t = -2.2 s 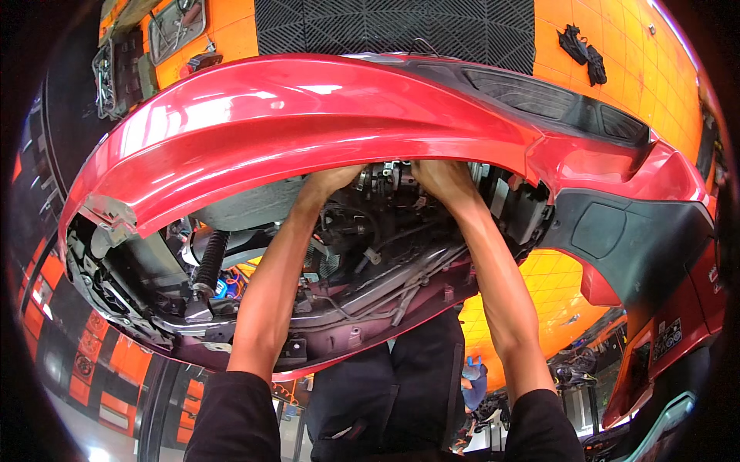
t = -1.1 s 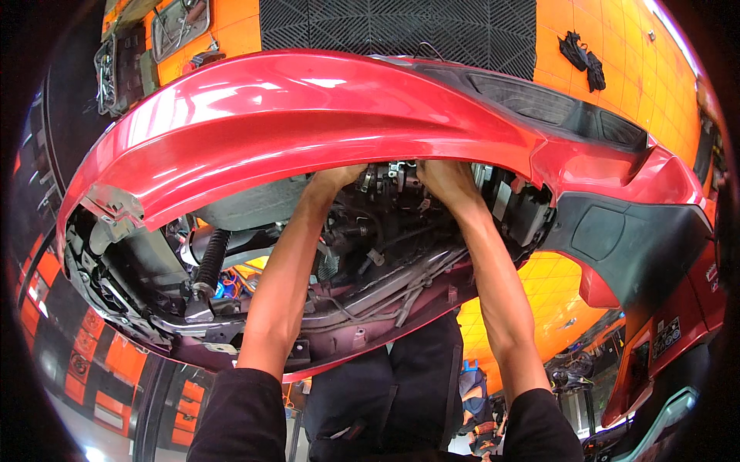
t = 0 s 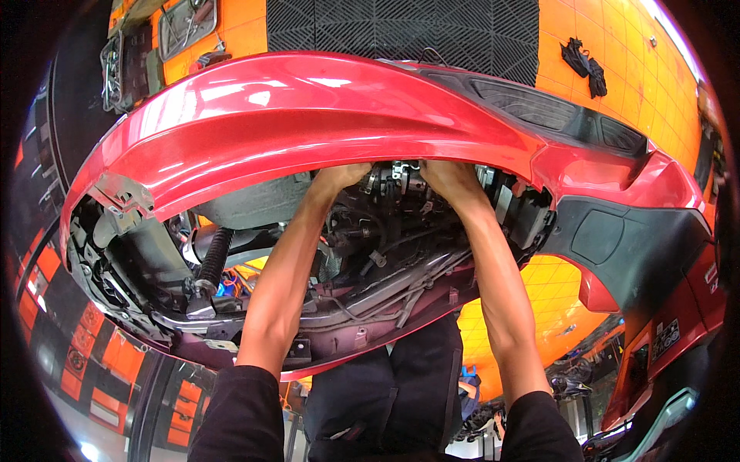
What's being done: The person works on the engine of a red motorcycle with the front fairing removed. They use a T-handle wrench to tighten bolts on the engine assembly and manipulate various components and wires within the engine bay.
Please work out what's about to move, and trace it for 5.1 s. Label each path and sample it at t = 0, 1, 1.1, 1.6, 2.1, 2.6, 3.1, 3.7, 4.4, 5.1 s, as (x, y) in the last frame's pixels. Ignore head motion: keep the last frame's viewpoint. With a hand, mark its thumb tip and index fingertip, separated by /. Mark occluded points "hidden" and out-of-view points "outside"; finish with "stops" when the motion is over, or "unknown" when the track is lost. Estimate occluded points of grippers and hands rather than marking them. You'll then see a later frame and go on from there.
left hand: (376, 152)/(373, 142) (353, 167)/(344, 146) (355, 171)/(345, 151) (398, 178)/(391, 158) (412, 173)/(416, 149) (413, 173)/(419, 148) (414, 172)/(422, 152) (415, 170)/(422, 144) (421, 165)/(426, 147) (414, 158)/(415, 138)
right hand: (423, 150)/(421, 135) (423, 153)/(424, 142) (423, 158)/(425, 146) (441, 172)/(444, 160) (454, 166)/(446, 150) (442, 170)/(427, 147) (438, 170)/(438, 151) (426, 159)/(436, 138) (437, 159)/(441, 137) (441, 161)/(429, 140)

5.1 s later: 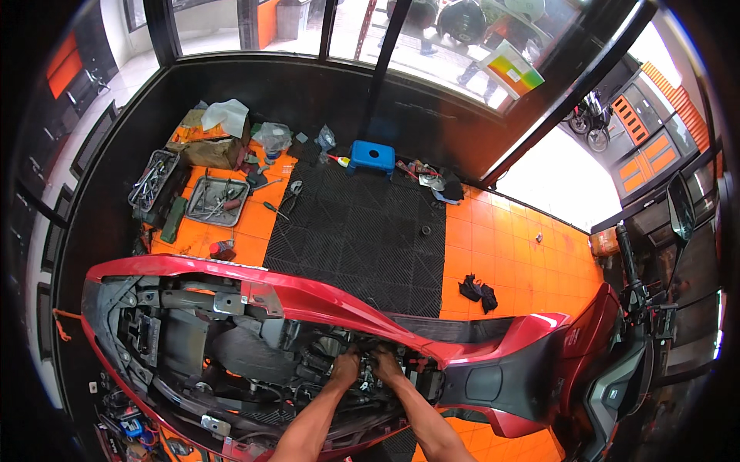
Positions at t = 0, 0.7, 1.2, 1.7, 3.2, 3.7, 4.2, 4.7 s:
left hand: (355, 361)/(355, 349) (373, 373)/(356, 353) (371, 366)/(364, 349) (370, 366)/(362, 348) (370, 366)/(364, 348) (372, 366)/(366, 349) (365, 365)/(366, 347) (375, 364)/(369, 344)
right hand: (372, 361)/(365, 349) (394, 360)/(397, 355) (375, 339)/(382, 338) (365, 342)/(372, 339) (367, 335)/(379, 333) (378, 336)/(393, 334) (365, 355)/(371, 353) (372, 354)/(379, 351)

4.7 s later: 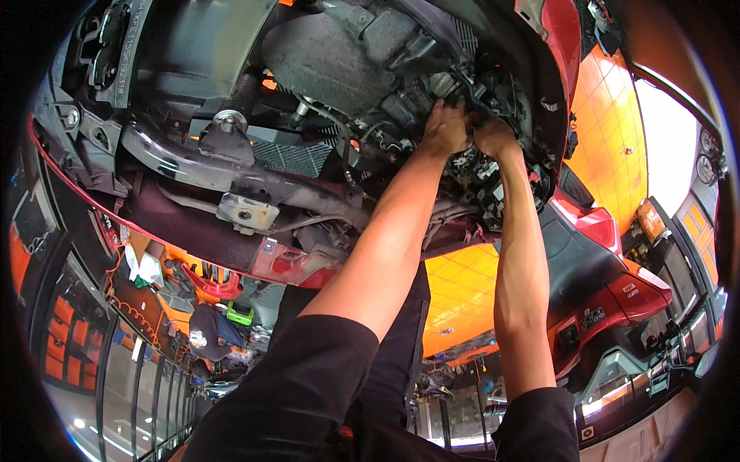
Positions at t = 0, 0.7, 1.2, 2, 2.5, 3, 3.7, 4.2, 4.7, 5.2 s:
small metal wrench: (475, 134) (461, 126) (515, 222) (482, 217) (472, 216) hidden hidden hidden hidden hidden
silver bolt: hidden hidden hidden hidden hidden hidden hidden (459, 231) (488, 241) (475, 214)
silver bolt: hidden hidden hidden hidden hidden hidden hidden hidden (493, 234) (469, 212)
left hand: (470, 140)/(473, 113) (456, 138)/(462, 112) (464, 136)/(462, 109) (412, 119)/(429, 90) (448, 163)/(453, 144) (447, 161)/(445, 146) (450, 170)/(448, 156) (466, 177)/(467, 167) (496, 244)/(494, 239) (464, 214)/(467, 205)
right hand: (475, 128)/(480, 127) (453, 130)/(456, 139) (504, 227)/(504, 221) (438, 189)/(435, 187) (472, 213)/(476, 213) (472, 211)/(472, 214) (472, 206)/(470, 207) (454, 233)/(450, 233) (479, 249)/(481, 246) (475, 219)/(479, 204)

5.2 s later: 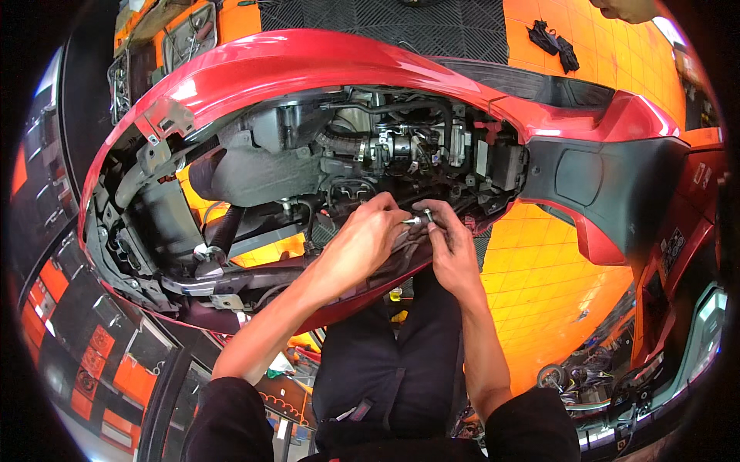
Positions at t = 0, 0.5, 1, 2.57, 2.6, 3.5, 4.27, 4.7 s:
silver bolt: (429, 216) (432, 206) (481, 182) hidden hidden (421, 176) stops
silver bolt: (410, 221) (418, 201) hidden hidden hidden hidden hidden hidden
left hand: (402, 227)/(407, 215) (416, 212)/(415, 196) (411, 148)/(416, 131) (415, 159)/(414, 137) (416, 156)/(417, 135) (422, 156)/(418, 135) (411, 154)/(411, 138) (411, 150)/(414, 132)
right hand: (431, 221)/(426, 203) (424, 205)/(432, 193) (489, 162)/(481, 172) (468, 163)/(460, 154) (464, 166)/(458, 157) (418, 174)/(434, 170) stops

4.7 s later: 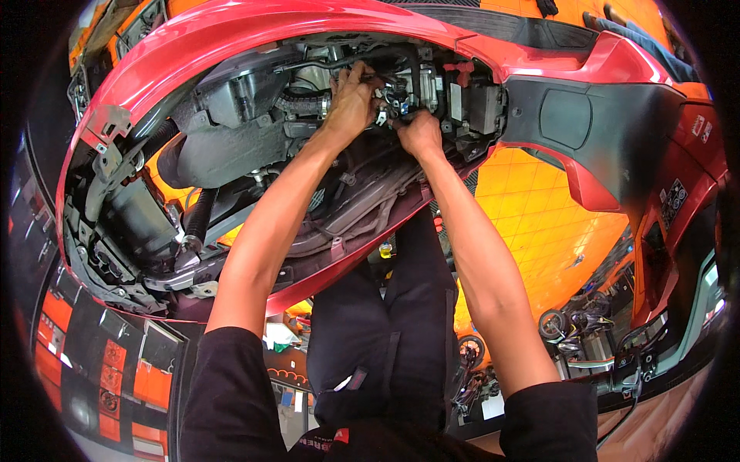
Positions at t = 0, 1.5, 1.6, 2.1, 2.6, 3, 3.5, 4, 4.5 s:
left hand: (380, 102)/(380, 84) (380, 93)/(379, 69) (379, 92)/(383, 67) (378, 92)/(380, 72) (372, 111)/(375, 90) (354, 128)/(360, 88) (356, 127)/(359, 86) (357, 122)/(357, 82) (352, 129)/(352, 88)
right hand: (389, 124)/(411, 122) (401, 122)/(402, 128) (404, 120)/(405, 126) (396, 123)/(399, 128) (407, 105)/(414, 115) (410, 109)/(423, 101) (405, 105)/(410, 97) (404, 98)/(406, 85) (399, 104)/(405, 95)

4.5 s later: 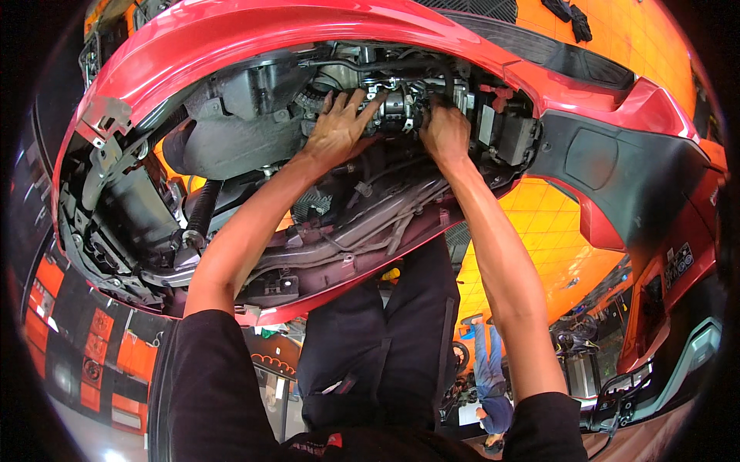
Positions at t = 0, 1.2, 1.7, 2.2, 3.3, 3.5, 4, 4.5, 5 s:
left hand: (373, 136)/(380, 94) (332, 117)/(350, 98) (339, 119)/(350, 109) (393, 120)/(395, 97) (416, 141)/(410, 134) (418, 137)/(415, 129) (402, 128)/(408, 102) (399, 136)/(408, 101) (393, 133)/(415, 95)
right hand: (425, 116)/(432, 107) (434, 115)/(439, 105) (438, 115)/(441, 105) (428, 120)/(439, 107) (434, 136)/(432, 137) (431, 129)/(435, 127) (426, 104)/(422, 88) (420, 106)/(421, 96) (433, 103)/(427, 90)

